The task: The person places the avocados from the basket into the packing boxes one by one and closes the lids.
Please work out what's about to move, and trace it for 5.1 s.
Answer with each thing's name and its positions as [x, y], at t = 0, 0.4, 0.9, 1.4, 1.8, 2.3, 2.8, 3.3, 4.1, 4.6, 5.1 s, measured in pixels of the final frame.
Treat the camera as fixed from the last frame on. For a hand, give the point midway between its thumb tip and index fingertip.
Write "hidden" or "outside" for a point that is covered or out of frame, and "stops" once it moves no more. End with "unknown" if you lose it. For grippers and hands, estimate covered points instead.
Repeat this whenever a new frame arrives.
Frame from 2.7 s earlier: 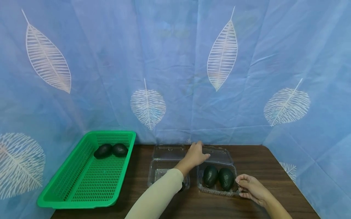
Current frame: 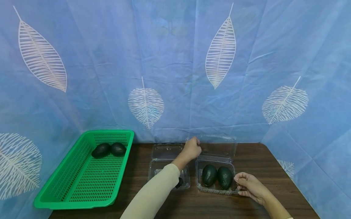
clear plastic clamshell box: [216, 169] [217, 170] [217, 172] [217, 175] stops
left hand: [204, 147] [206, 147] [207, 153] [206, 159] [206, 167] [204, 174] [205, 176] [209, 175] [202, 170] [203, 174] [203, 175]

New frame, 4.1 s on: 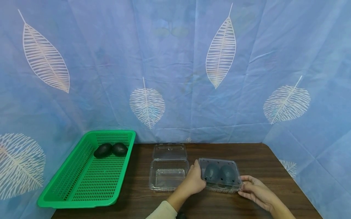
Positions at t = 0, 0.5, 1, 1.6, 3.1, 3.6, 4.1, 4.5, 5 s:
clear plastic clamshell box: [220, 175] [221, 176] [220, 175] [222, 172] [237, 159] stops
left hand: [204, 170] [204, 173] [204, 175] [208, 172] [226, 163] [226, 165] [225, 165] [218, 157] [201, 150]
right hand: [243, 182] [243, 182] [243, 182] [245, 178] [262, 163] [262, 164] [260, 162] [267, 158] [263, 151]

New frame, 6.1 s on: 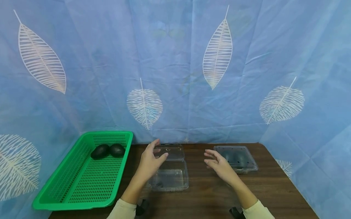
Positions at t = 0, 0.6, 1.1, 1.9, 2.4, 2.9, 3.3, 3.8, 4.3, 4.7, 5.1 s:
clear plastic clamshell box: [169, 168] [169, 168] [167, 167] [169, 168] [176, 169] [179, 170] [181, 171] stops
dark green avocado: [99, 151] [99, 151] [99, 151] [99, 151] [99, 151] [99, 151] [103, 148] [103, 147] [103, 148] [100, 147] [98, 143]
left hand: [167, 145] [156, 139] [140, 131] [116, 134] [110, 141] [108, 144] [107, 147] [108, 148] [108, 149] [105, 149] [103, 144]
right hand: [209, 155] [195, 170] [191, 175] [192, 177] [199, 179] [203, 180] [205, 180] [207, 181] stops

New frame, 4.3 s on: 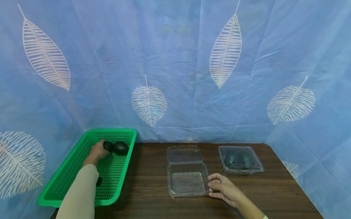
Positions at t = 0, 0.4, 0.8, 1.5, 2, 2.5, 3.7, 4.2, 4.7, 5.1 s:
dark green avocado: [107, 147] [105, 146] [102, 142] [106, 133] [115, 132] [128, 133] [162, 150] [172, 156] [184, 164] [191, 170]
left hand: [111, 146] [109, 147] [106, 142] [111, 130] [121, 129] [134, 130] [168, 146] [180, 152] [191, 161] [197, 166]

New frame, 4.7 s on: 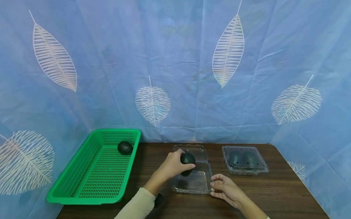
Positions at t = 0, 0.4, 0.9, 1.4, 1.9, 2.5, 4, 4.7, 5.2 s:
dark green avocado: [187, 163] [194, 169] [198, 172] [200, 175] stops
left hand: [194, 160] [200, 166] [204, 176] [205, 177] [206, 175] [201, 169] [176, 141] [147, 129] [131, 129]

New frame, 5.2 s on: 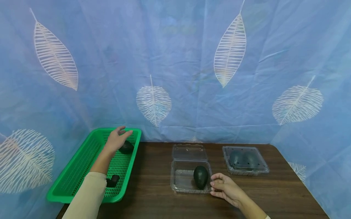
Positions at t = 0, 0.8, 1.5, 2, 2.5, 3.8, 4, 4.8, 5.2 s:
dark green avocado: [127, 147] [127, 147] [126, 147] [126, 147] [125, 147] [121, 138] [121, 137] [134, 136] [146, 141]
left hand: [132, 129] [122, 136] [126, 142] [127, 143] [129, 144] [125, 133] [126, 132] [141, 131] [152, 136]

